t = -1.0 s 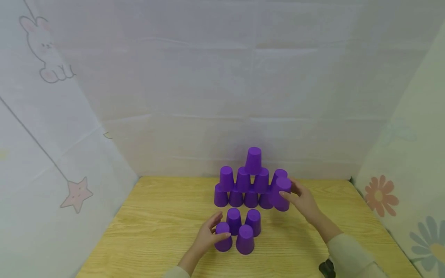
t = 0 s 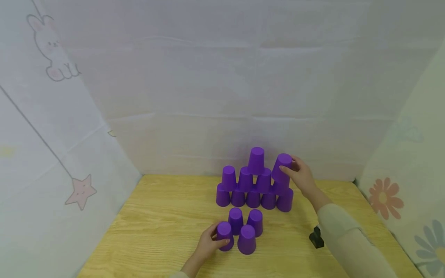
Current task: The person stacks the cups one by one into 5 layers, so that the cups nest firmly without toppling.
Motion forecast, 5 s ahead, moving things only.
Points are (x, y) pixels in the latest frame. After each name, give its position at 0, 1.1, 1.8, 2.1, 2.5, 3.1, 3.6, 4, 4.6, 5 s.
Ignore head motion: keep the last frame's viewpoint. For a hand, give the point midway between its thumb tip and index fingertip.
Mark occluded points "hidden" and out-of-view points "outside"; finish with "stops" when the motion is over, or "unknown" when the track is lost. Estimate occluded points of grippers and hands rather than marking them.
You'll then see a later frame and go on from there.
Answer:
purple plastic cup: (225, 236) (225, 237) (225, 237) (225, 237) (225, 237) (221, 231) (220, 221) (219, 210) (222, 193) (226, 177)
left hand: (221, 230) (221, 233) (221, 233) (221, 233) (221, 232) (217, 224) (216, 215) (215, 205) (217, 187) (222, 172)
right hand: (277, 162) (271, 156) (271, 156) (273, 156) (276, 158) (279, 163) (281, 169) (278, 181) (272, 203) (262, 219)

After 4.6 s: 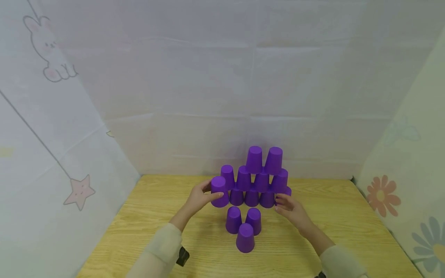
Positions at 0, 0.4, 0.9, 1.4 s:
purple plastic cup: (220, 192) (224, 177) (228, 162) (230, 157)
left hand: (215, 186) (220, 171) (223, 157) (225, 151)
right hand: (270, 202) (260, 217) (253, 230) (246, 237)

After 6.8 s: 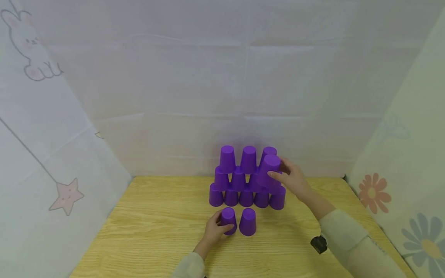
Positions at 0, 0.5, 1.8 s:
purple plastic cup: (269, 171) (270, 157) (262, 139)
right hand: (265, 166) (265, 151) (257, 133)

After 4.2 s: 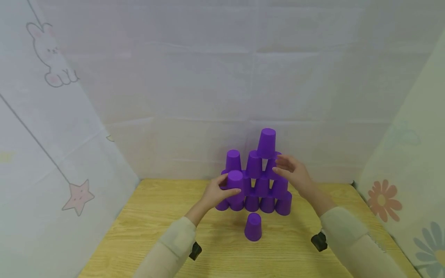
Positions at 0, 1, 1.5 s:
purple plastic cup: (236, 188) (238, 170) (239, 161)
left hand: (232, 183) (234, 165) (235, 157)
right hand: (270, 162) (259, 209) (251, 217)

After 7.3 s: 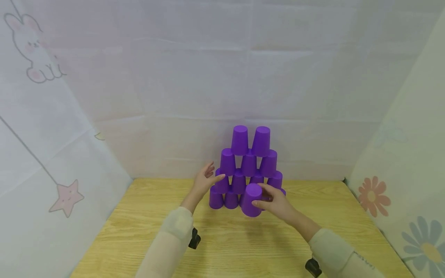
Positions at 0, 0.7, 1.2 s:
purple plastic cup: (252, 200) (256, 179) (257, 160)
left hand: (213, 168) (208, 183) (206, 191)
right hand: (247, 194) (251, 174) (252, 155)

